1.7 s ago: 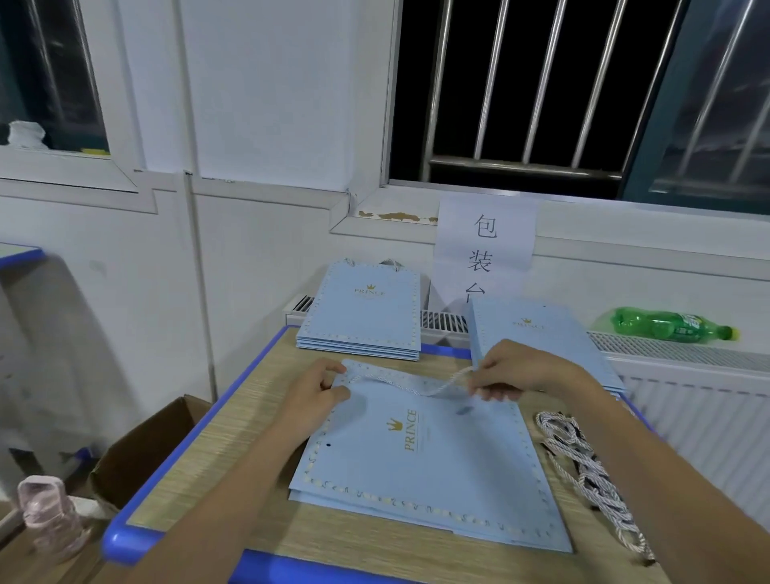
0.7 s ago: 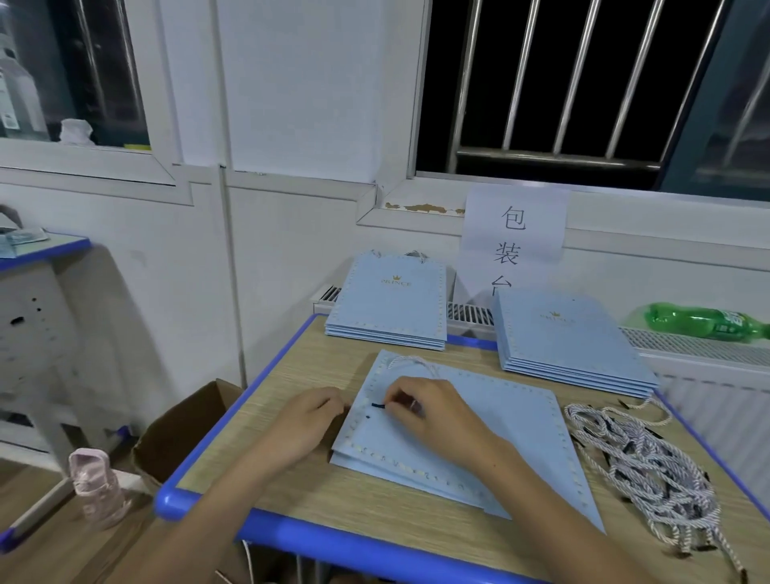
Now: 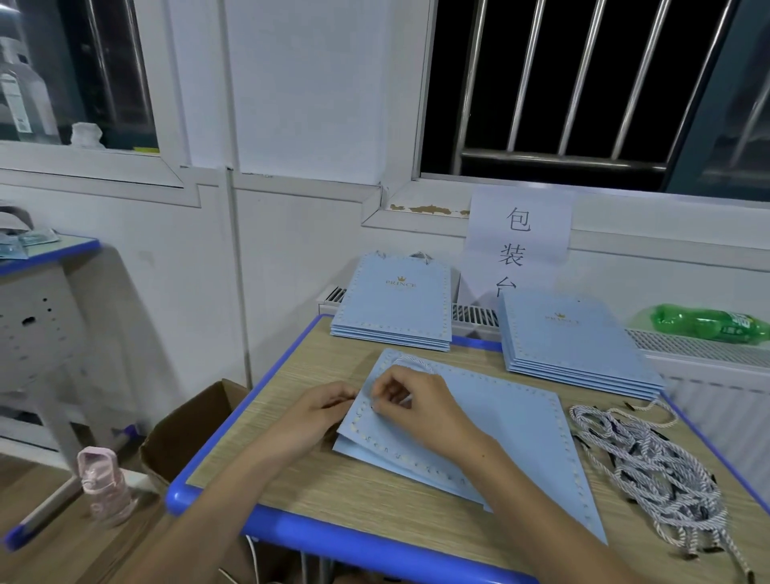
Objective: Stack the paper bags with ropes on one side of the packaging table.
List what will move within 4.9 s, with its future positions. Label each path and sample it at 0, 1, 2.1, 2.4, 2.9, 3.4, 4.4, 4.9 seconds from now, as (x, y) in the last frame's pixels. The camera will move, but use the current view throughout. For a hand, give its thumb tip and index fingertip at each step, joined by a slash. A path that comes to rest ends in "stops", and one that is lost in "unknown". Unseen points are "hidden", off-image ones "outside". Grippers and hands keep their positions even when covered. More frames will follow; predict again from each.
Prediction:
light blue paper bag: (469, 440) (468, 437) (461, 435) (461, 436) (463, 445) (416, 355) (453, 471) (454, 469)
white twisted rope handle: (411, 362) (423, 371) (360, 332) (335, 358) (354, 399) (353, 370) (402, 354) (391, 356)
left hand: (358, 402)/(375, 406) (359, 398)/(364, 422) (366, 307)/(362, 313) (322, 344)/(321, 360) (372, 364)/(364, 371) (343, 339)/(370, 334) (404, 379)/(382, 390) (390, 379)/(374, 370)
right hand: (374, 399)/(370, 397) (377, 409)/(367, 404) (420, 402)/(417, 371) (417, 422)/(417, 383) (405, 495)/(403, 403) (425, 338)/(405, 316) (494, 395)/(505, 369) (589, 401)/(588, 401)

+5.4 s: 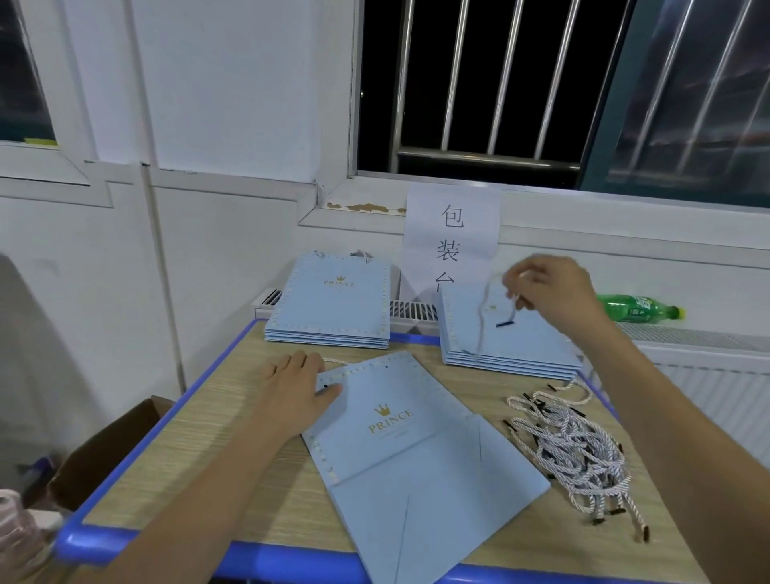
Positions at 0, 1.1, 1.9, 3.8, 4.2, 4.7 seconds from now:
light blue paper bag: (415, 464) (415, 471) (420, 491) (412, 482) stops
white twisted rope handle: (487, 295) (394, 402) (422, 414) (386, 372) (375, 369) (414, 404)
left hand: (336, 383)/(319, 372) (327, 380)/(328, 381) (369, 388)/(345, 384) (355, 365)/(350, 380) (361, 378)/(368, 378) (350, 381)/(366, 374)
right hand: (501, 274)/(502, 278) (390, 425)/(394, 431) (380, 364)/(377, 370) (367, 378)/(362, 374) (369, 373)/(364, 369) (373, 361)/(387, 357)

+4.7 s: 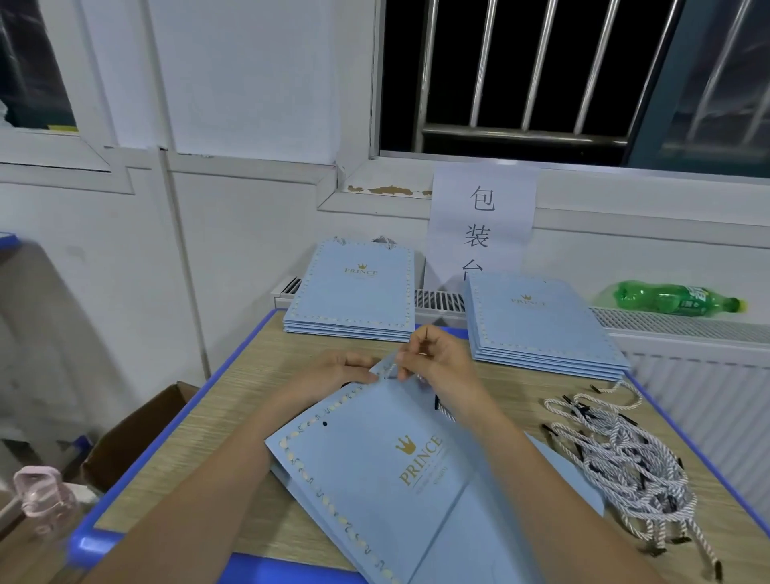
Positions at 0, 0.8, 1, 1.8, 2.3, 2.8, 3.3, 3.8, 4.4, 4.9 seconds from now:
light blue paper bag: (436, 488) (429, 428) (426, 422) (442, 426) (443, 425) (442, 425) (447, 422) stops
white twisted rope handle: hidden (253, 407) (258, 414) (286, 449) stops
white twisted rope handle: (443, 407) (368, 374) (380, 364) (390, 374) (386, 393) (380, 382) (394, 357) (397, 359) (362, 380) (314, 372)
left hand: (373, 378)/(389, 370) (337, 360)/(346, 372) (328, 355)/(323, 376) (335, 406)/(336, 420) (326, 409)/(334, 419) (344, 395)/(355, 387) (348, 383)/(351, 377) (336, 375)/(320, 371) (366, 409)/(369, 387) (314, 348)/(309, 363)
right hand: (398, 358)/(413, 355) (378, 359)/(370, 363) (389, 370)/(386, 374) (364, 389)/(364, 392) (362, 400)/(357, 406) (354, 391)/(351, 392) (349, 391)/(355, 399) (354, 395)/(357, 406) (361, 374)/(358, 388) (377, 370)/(370, 337)

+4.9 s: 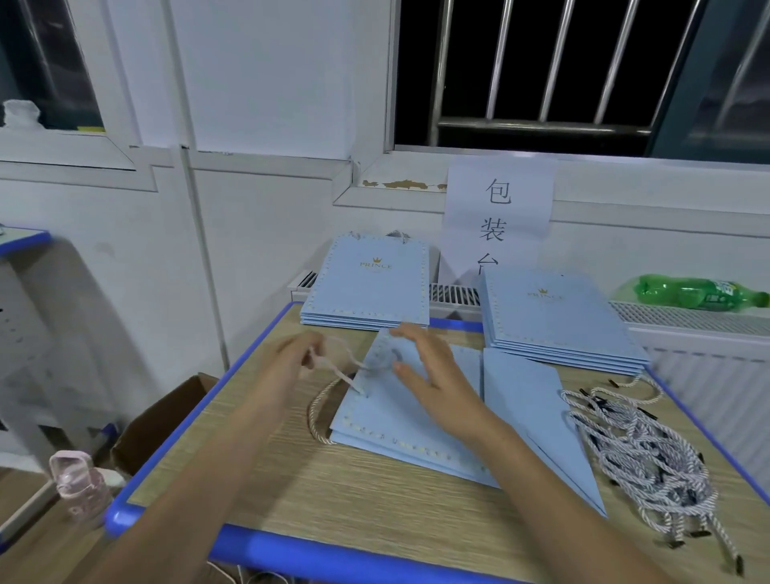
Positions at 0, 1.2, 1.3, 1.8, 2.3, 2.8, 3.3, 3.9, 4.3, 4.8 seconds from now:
light blue paper bag: (463, 415) (447, 417) (449, 418) (418, 403) (470, 405) (425, 477) (428, 482) (422, 476) (424, 474) (428, 479)
white twisted rope handle: (313, 415) (284, 376) (282, 378) (285, 314) (377, 201) (414, 337) (394, 336) (397, 340) stops
white twisted rope handle: (331, 361) (285, 363) (283, 365) (294, 301) (362, 209) (407, 343) (406, 342) (421, 352) (421, 352) (432, 361)
left hand: (330, 338)/(326, 353) (288, 346)/(286, 362) (285, 348)/(282, 362) (292, 264)/(292, 278) (341, 152)/(361, 194) (402, 333)/(396, 346) (385, 371)/(386, 345) (402, 389)/(399, 352) (375, 398)/(350, 350) (348, 447)/(362, 436)
right hand: (392, 360)/(385, 328) (368, 433)/(364, 375) (368, 436)/(364, 377) (348, 503)/(351, 368) (495, 290)/(485, 240) (454, 438)/(469, 373) (415, 376)/(413, 355) (406, 390)/(407, 357) (442, 393)/(457, 353) (481, 408)/(512, 440)

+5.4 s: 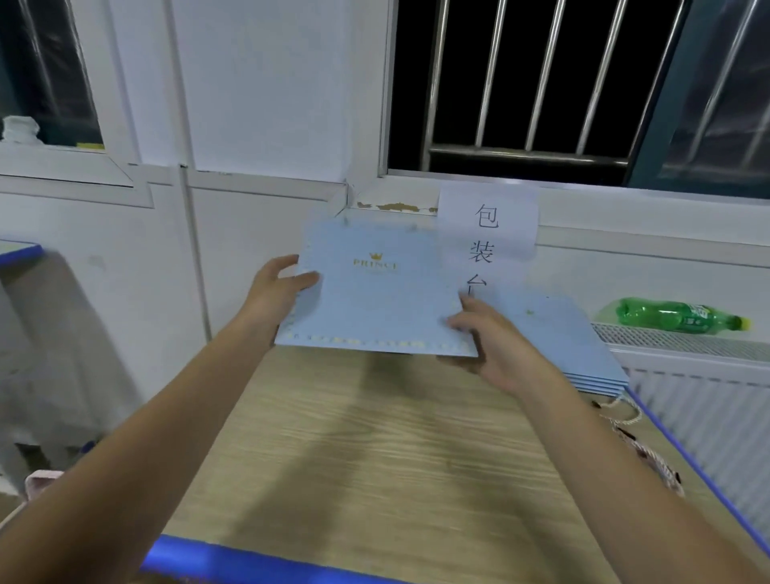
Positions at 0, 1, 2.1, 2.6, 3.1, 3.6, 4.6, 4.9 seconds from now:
light blue paper bag: (379, 287) (366, 299) stops
light blue paper bag: (553, 334) (553, 334) (553, 334) (540, 332) (458, 363) (404, 446) (410, 453) (403, 451)
white twisted rope handle: hidden hidden hidden hidden hidden (598, 459) (660, 288) (625, 301)
left hand: (318, 271)/(308, 258) (335, 327)/(313, 297) (518, 370)/(515, 334) (521, 364)/(506, 342) (370, 325)/(332, 315) (328, 412)/(305, 412) (336, 404)/(328, 404) (333, 394)/(327, 406)
right hand: (444, 322)/(434, 307) (382, 342)/(410, 307) (575, 402)/(580, 392) (615, 361)/(617, 366) (569, 365)/(575, 350) (522, 401)/(513, 399) (704, 179)/(697, 168) (585, 186)/(594, 168)

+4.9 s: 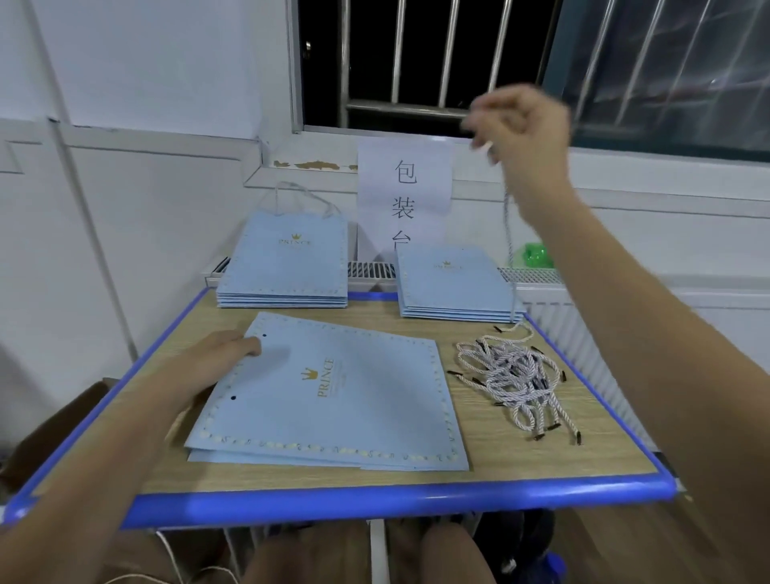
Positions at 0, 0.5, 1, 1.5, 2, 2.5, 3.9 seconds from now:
light blue paper bag: (337, 391) (346, 401) (359, 395) (358, 398) (361, 400) (362, 402) (341, 389)
white twisted rope handle: (508, 229) (383, 346) (372, 346) (371, 348) (374, 351) (374, 352) (312, 294)
left hand: (262, 348)/(256, 359) (278, 360)/(276, 346) (250, 336)/(275, 336) (266, 349)/(281, 343) (260, 343)/(267, 354) (264, 341)/(252, 359) (255, 335)/(235, 357)
right hand: (472, 127)/(476, 108) (293, 332)/(286, 331) (283, 334)/(271, 328) (283, 334)/(270, 327) (285, 338)/(279, 338) (281, 342)/(282, 349) (312, 281)/(340, 301)

